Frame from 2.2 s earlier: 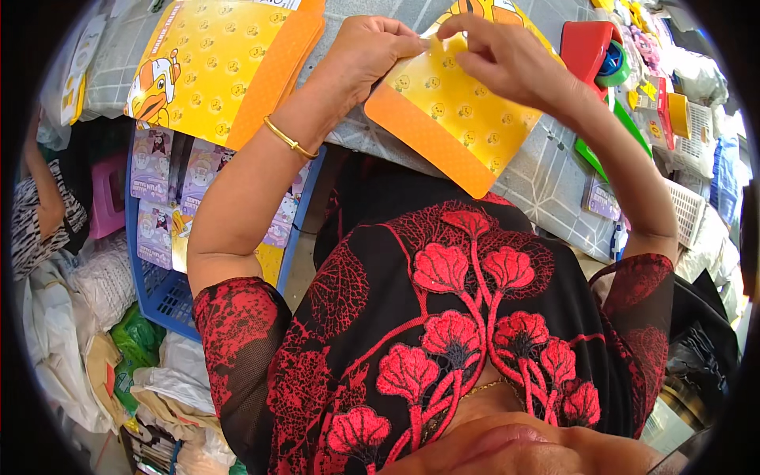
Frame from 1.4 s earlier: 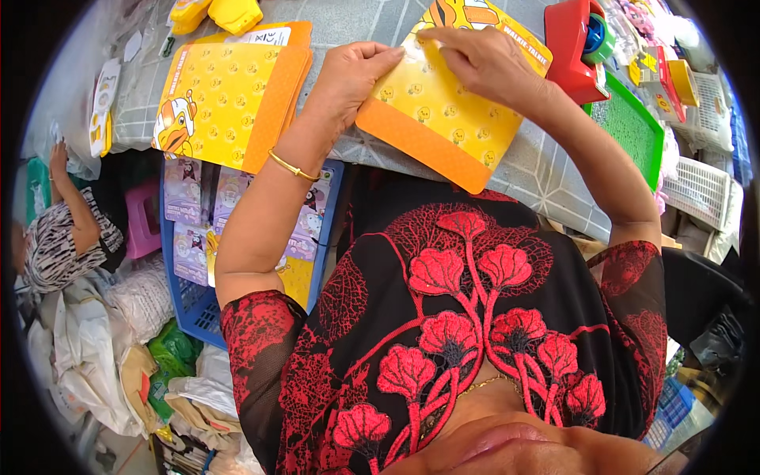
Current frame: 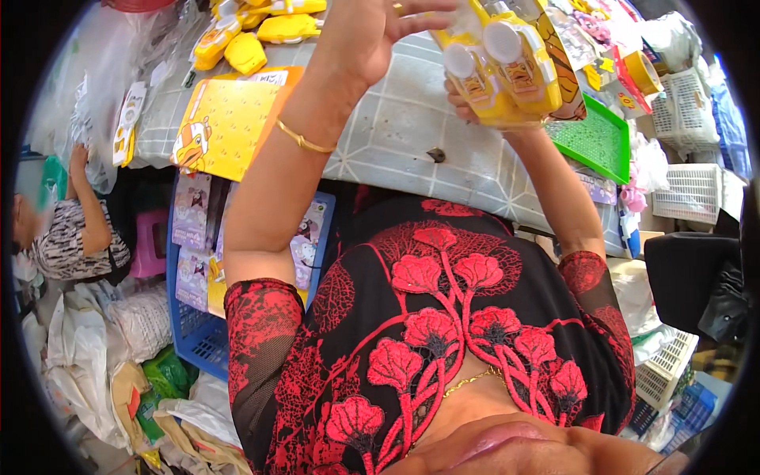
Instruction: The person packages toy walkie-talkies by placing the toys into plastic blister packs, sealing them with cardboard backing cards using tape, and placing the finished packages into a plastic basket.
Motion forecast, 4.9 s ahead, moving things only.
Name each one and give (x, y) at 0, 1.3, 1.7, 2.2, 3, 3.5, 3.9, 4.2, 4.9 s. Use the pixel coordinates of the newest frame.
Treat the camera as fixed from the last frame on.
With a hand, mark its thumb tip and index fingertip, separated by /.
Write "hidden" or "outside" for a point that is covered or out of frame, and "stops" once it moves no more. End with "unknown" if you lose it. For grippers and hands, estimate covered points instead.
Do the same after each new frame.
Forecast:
yellow duck walkie-talkie package: (508, 65) (389, 64) (245, 234) (191, 359) (236, 335) (179, 350) (166, 324) (161, 287) (169, 274)
left hand: outside (348, 131)/(343, 91) (217, 245)/(214, 216) (218, 333)/(211, 330) (271, 330)/(263, 325) (217, 323)/(201, 318) (201, 304)/(190, 294) (196, 270)/(189, 266) (209, 264)/(196, 251)
right hand: (486, 58)/(458, 67) (446, 78)/(432, 80) (364, 100)/(348, 89) (392, 102)/(379, 93) (400, 95)/(388, 86) (404, 97)/(393, 89) (409, 96)/(399, 87) (414, 98)/(405, 92) (416, 97)/(408, 89)

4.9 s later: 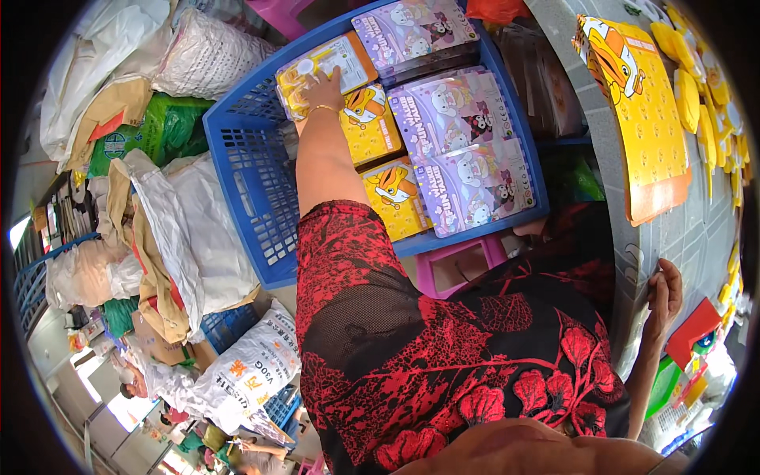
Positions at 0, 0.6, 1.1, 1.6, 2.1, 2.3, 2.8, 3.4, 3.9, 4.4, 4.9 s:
yellow duck walkie-talkie package: (327, 71) (336, 75) (483, 139) stops
clear plastic blister tray: hidden hidden (719, 343) (714, 339) (721, 339) (724, 352) hidden (725, 307) (716, 299) (715, 316) (706, 339)
left hand: (333, 92)/(336, 67) (310, 102)/(289, 104) (386, 98)/(364, 76) (620, 203)/(644, 184) (695, 335)/(708, 344) (697, 361)/(706, 369) unknown
right hand: (661, 276)/(662, 260) (644, 272)/(643, 254) (720, 348)/(723, 344) (704, 344)/(700, 345) (721, 356)/(719, 353) unknown

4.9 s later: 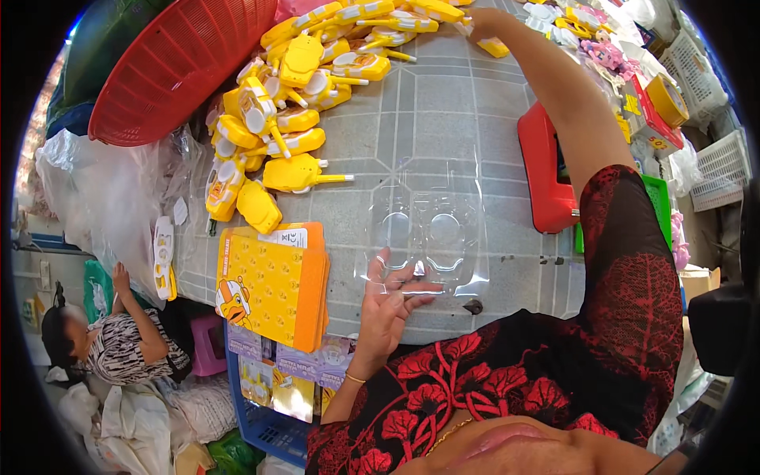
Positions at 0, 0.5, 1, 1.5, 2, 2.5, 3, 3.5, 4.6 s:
clear plastic blister tray: (425, 226) (412, 227) (396, 208) (390, 206) (400, 222) (403, 212) (428, 220) (439, 245) (408, 210)
yellow toy walkie-talkie: (487, 42) (457, 92) (430, 173) (448, 162) (388, 207) (383, 212) (399, 223) (422, 248) (385, 210)
yellow toy walkie-talkie: hidden hidden hidden hidden hidden hidden hidden (417, 1) (427, 216)
left hand: (401, 288)/(389, 248) (391, 274)/(385, 246) (388, 246)/(370, 220) (386, 249)/(367, 225) (409, 260)/(390, 233) (403, 255)/(392, 230) (416, 267)/(406, 240) (422, 288)/(413, 257) (398, 250)/(387, 230)
right hand: (477, 39)/(471, 20) (447, 94)/(443, 66) (426, 162)/(410, 146) (452, 127)/(411, 136) (386, 189)/(381, 186) (396, 242)/(388, 201) (436, 56)/(433, 40) (394, 28)/(391, 13) (445, 238)/(430, 200)

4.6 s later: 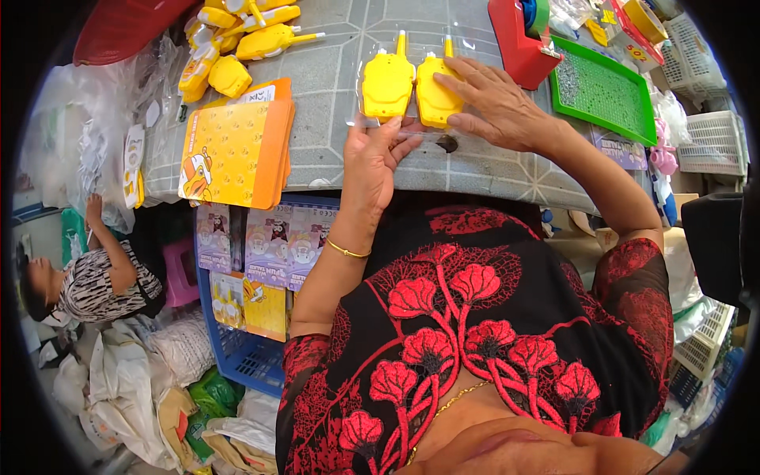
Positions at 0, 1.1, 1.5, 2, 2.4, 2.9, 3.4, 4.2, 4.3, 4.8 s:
clear plastic blister tray: (416, 81) (390, 106) (400, 114) (436, 117) (464, 113) (443, 81) (404, 105) (428, 77) stops
yellow toy walkie-talkie: (387, 85) (378, 98) (360, 110) (376, 106) (391, 98) (409, 71) (398, 101) (372, 94) (372, 94) (360, 93)
yellow toy walkie-talkie: (438, 91) (433, 109) (410, 122) (411, 135) (420, 134) (445, 138) (430, 133) (408, 128) stops
yellow duck backing card: (233, 152) (233, 152) (233, 152) (233, 152) (233, 152) (233, 152) (233, 152) (233, 162) (235, 157) (301, 104)
left hand: (398, 123)/(388, 103) (446, 168)/(416, 117) (438, 176)/(416, 139) (451, 187)/(440, 162) (474, 188)/(462, 169) (484, 189)/(476, 169) (466, 180)/(463, 160) (240, 202)/(261, 203) (240, 186)/(258, 190) (301, 152)/(321, 152)
right hand: (458, 120)/(444, 75) (455, 150)/(455, 96) (469, 136)/(442, 105) (322, 38)/(313, 35) (240, 82)/(225, 76) (279, 165)/(258, 120) (281, 211)/(276, 171) (281, 182)/(280, 171) (280, 187)/(282, 180) (401, 91)/(383, 93)

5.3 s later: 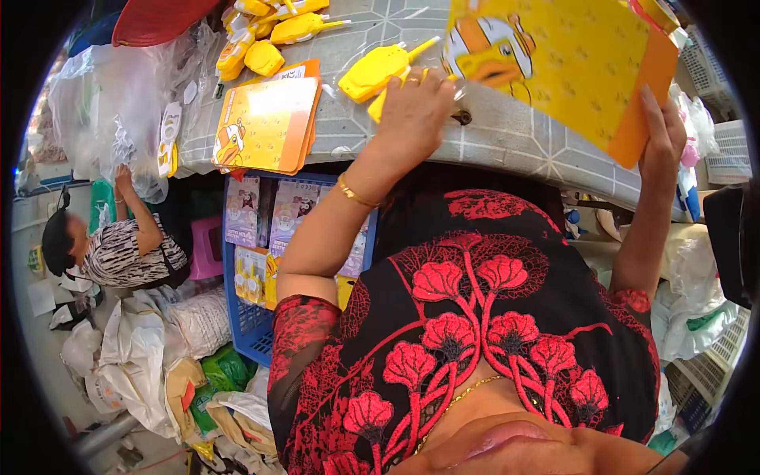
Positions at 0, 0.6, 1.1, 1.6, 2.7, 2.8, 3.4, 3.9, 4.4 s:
clear plastic blister tray: (398, 81) (354, 102) (356, 110) (360, 105) (354, 102) (354, 100) (348, 98) (349, 101) (341, 100)
yellow toy walkie-talkie: (374, 71) (353, 73) (355, 74) (352, 78) (354, 74) (354, 72) (348, 68) (347, 69) (338, 69)
yellow toy walkie-talkie: (385, 104) (344, 115) (348, 117) (345, 117) (346, 112) (347, 110) (342, 107) (339, 110) (334, 109)
yellow duck backing card: (558, 65) (509, 130) (514, 123) (514, 132) (515, 136) (514, 134) (512, 131) stops
left hand: (436, 110)/(446, 87) (420, 149)/(421, 119) (429, 157)/(428, 149) (429, 155)/(431, 148) (434, 161)/(425, 155) (433, 155)/(422, 149) (428, 160)/(423, 148) (423, 161)/(425, 156) (427, 148)/(417, 149)
right hand: (646, 91)/(634, 76) (591, 144)/(578, 141) (588, 134)/(578, 135) (592, 133)/(583, 129) (597, 135)/(591, 127) (596, 132)/(590, 123) (591, 127)/(586, 121) stops

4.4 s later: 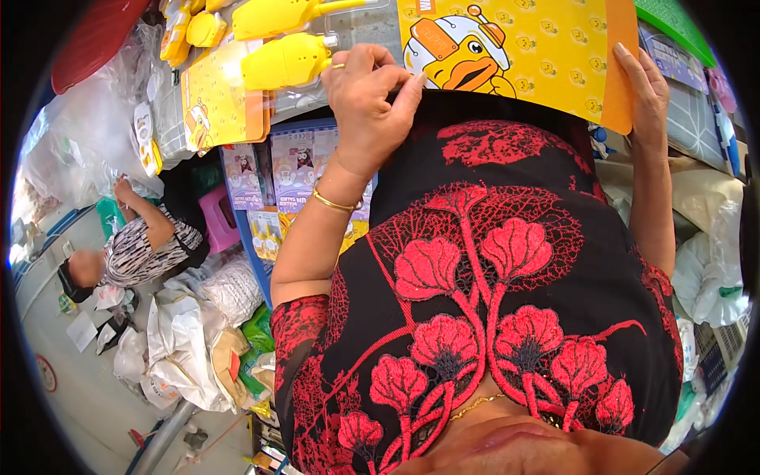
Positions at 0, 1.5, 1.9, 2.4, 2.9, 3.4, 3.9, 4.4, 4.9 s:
clear plastic blister tray: (318, 40) (354, 47) (372, 42) (368, 44) (366, 51) (371, 48) (353, 46) (359, 60) (361, 69)
yellow toy walkie-talkie: (275, 15) (319, 30) (335, 22) (332, 22) (308, 26) (328, 23) (319, 26) (349, 27) (348, 27)
yellow toy walkie-talkie: (285, 62) (334, 80) (350, 75) (348, 75) (306, 79) (322, 84) (319, 86) (372, 88) (371, 81)
yellow duck backing card: (519, 50) (529, 29) (547, 33) (545, 37) (547, 45) (553, 38) (509, 25) (491, 29) (489, 25)
left hand: (416, 80)/(404, 83) (321, 65)/(268, 30) (339, 62)/(283, 22) (335, 61)/(286, 23) (426, 68)/(413, 11) (454, 102)/(438, 21) (458, 91)/(424, 2) (367, 50)/(304, 21) (346, 34)/(322, 24)
right hand: (620, 50)/(608, 39) (620, 32)/(605, 28) (630, 40)/(619, 32) (627, 50)/(618, 31) (630, 51)/(618, 44) (634, 51)/(618, 36) (587, 23)/(576, 12) (574, 24)/(566, 11) (569, 15)/(561, 3)

